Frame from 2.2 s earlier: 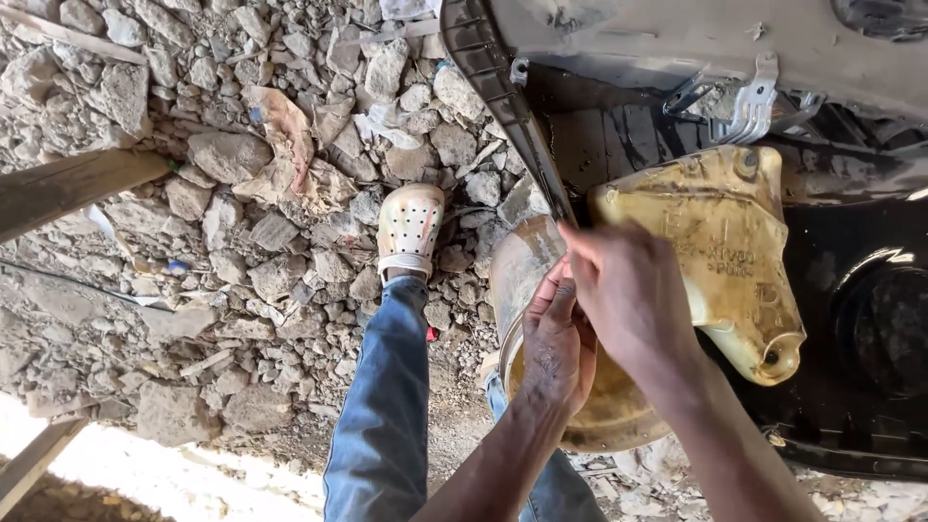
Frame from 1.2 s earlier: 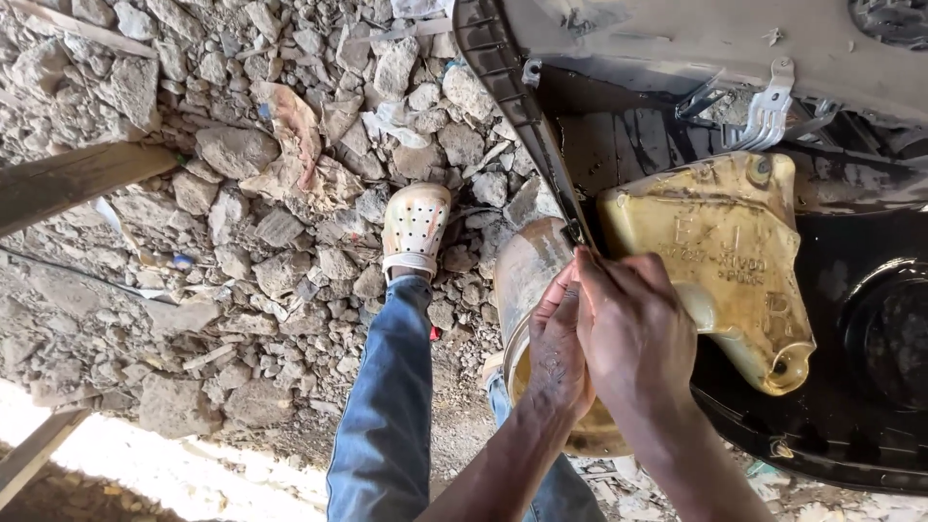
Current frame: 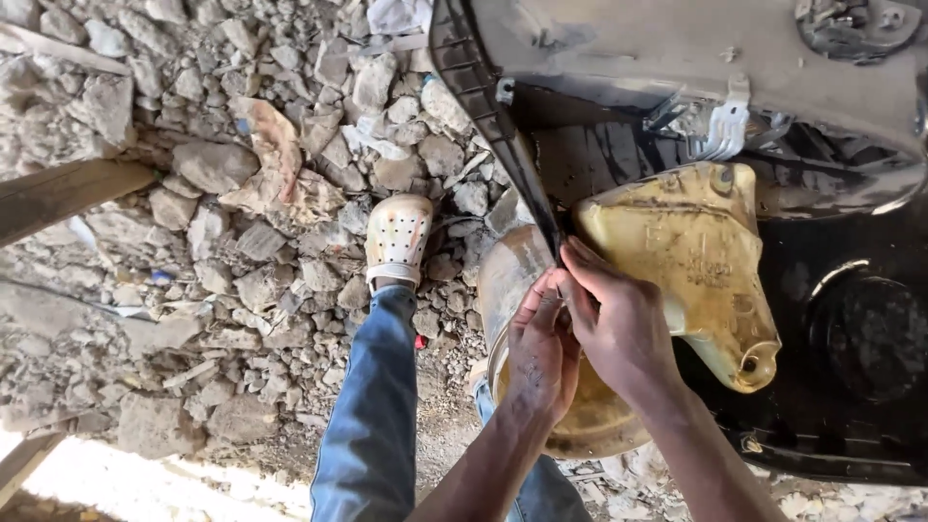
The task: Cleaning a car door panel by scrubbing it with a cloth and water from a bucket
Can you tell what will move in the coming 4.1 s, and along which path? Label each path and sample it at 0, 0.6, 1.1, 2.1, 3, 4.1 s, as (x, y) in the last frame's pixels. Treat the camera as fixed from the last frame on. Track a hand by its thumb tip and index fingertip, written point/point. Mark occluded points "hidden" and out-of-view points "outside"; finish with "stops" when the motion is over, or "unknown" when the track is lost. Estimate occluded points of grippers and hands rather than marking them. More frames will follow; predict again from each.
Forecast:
right hand: (562, 275)/(556, 255) (559, 235)/(549, 215) (562, 233)/(547, 208) (570, 242)/(566, 225) (604, 343)/(594, 313) (612, 335)/(604, 309)

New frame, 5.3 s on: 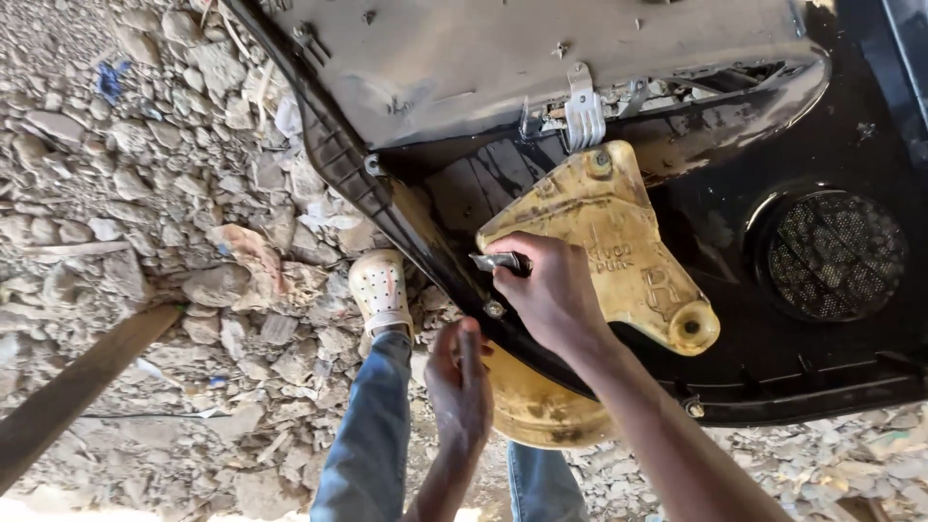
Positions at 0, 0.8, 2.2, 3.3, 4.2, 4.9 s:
left hand: (468, 326)/(479, 339) (492, 349)/(504, 332) (506, 342)/(500, 310) (508, 344)/(509, 315) (508, 339)/(507, 308) (515, 330)/(518, 317)
right hand: (492, 273)/(489, 248) (446, 307)/(461, 295) (458, 298)/(447, 276) (428, 247)/(424, 250) (513, 251)/(503, 227) (524, 249)/(529, 244)

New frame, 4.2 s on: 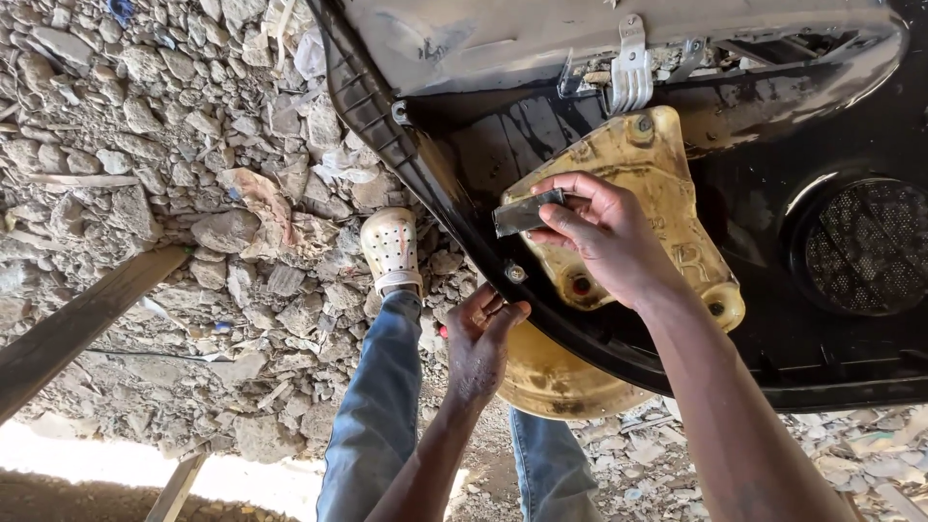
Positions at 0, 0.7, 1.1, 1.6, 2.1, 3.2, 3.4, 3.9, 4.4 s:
small dark scrubbing cloth: (526, 213) (547, 227) (543, 237) (537, 227) hidden hidden hidden hidden hidden
left hand: (529, 307)/(529, 276) (538, 299)/(543, 286) (538, 298)/(542, 283) (532, 301)/(535, 279) (524, 307)/(530, 280) (523, 304)/(530, 277) (515, 302)/(522, 292) (499, 283)/(515, 286) (502, 292)/(515, 281)
right hand: (544, 217)/(535, 191) (556, 216)/(561, 211) (551, 213)/(559, 225) (539, 194)/(550, 207) (500, 261)/(500, 248) (455, 229)/(451, 191) (468, 238)/(429, 186) (484, 252)/(429, 198) (471, 263)/(418, 206)

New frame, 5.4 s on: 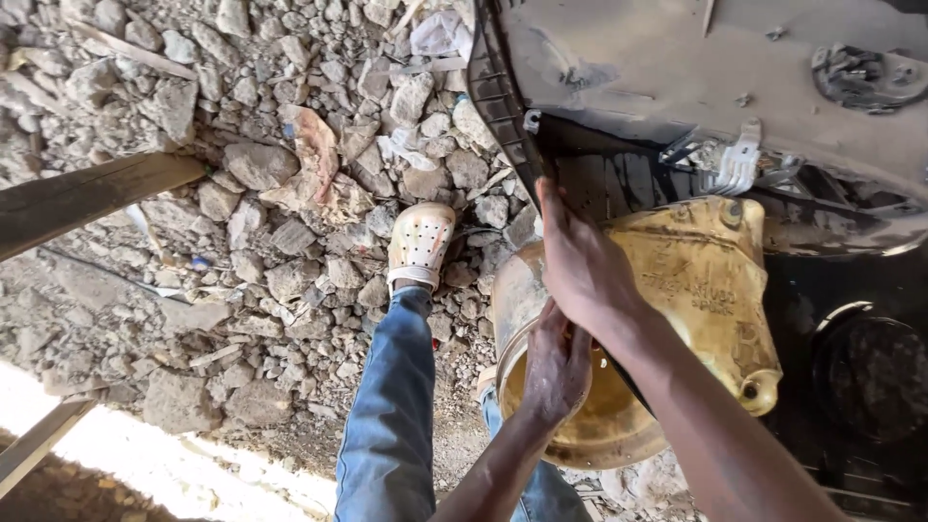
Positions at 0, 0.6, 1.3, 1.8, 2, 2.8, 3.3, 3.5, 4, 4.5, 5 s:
small dark scrubbing cloth: hidden hidden hidden hidden (584, 216) (575, 448) (561, 395) (612, 452) hidden hidden hidden
left hand: (585, 316)/(590, 300) (592, 300)/(599, 301) (592, 305)/(601, 317) (575, 297)/(576, 286) (576, 280)/(579, 288) (532, 282)/(553, 284) (525, 291)/(543, 299) (561, 294)/(562, 286) (556, 309)/(563, 333) (601, 296)/(567, 255) (600, 291)/(561, 249)
right hand: (562, 251)/(540, 186) (563, 245)/(536, 174) (557, 247)/(556, 197) (556, 222)/(550, 198) (582, 233)/(567, 204) (581, 436)/(576, 425) (574, 382)/(566, 383) (614, 424)/(608, 416) (526, 216)/(550, 208) (516, 169)/(524, 143) (536, 126)/(530, 114)

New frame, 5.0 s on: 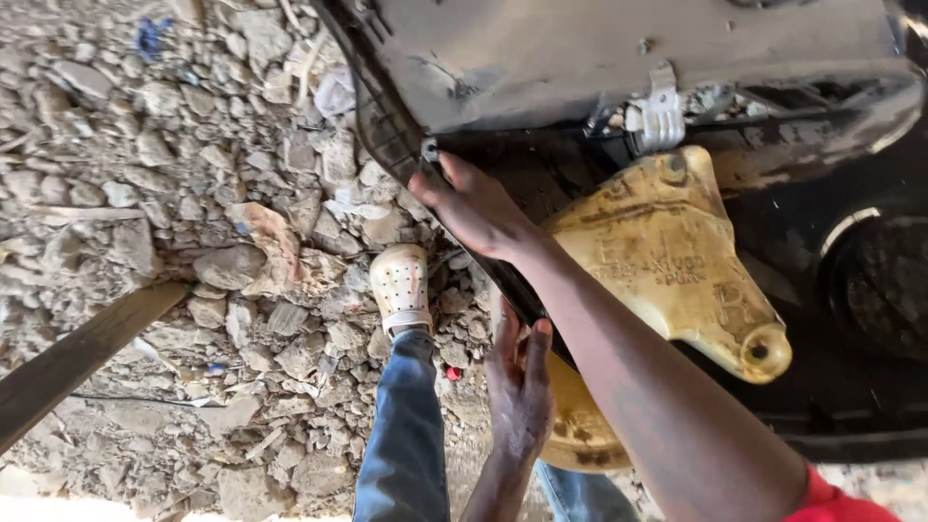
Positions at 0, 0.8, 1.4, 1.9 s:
left hand: (542, 323)/(504, 282) (544, 320)/(517, 276) (546, 325)/(509, 283) (538, 329)/(547, 348)
right hand: (416, 183)/(431, 158) (415, 184)/(438, 158) (435, 239)/(459, 178) (445, 296)/(475, 201)

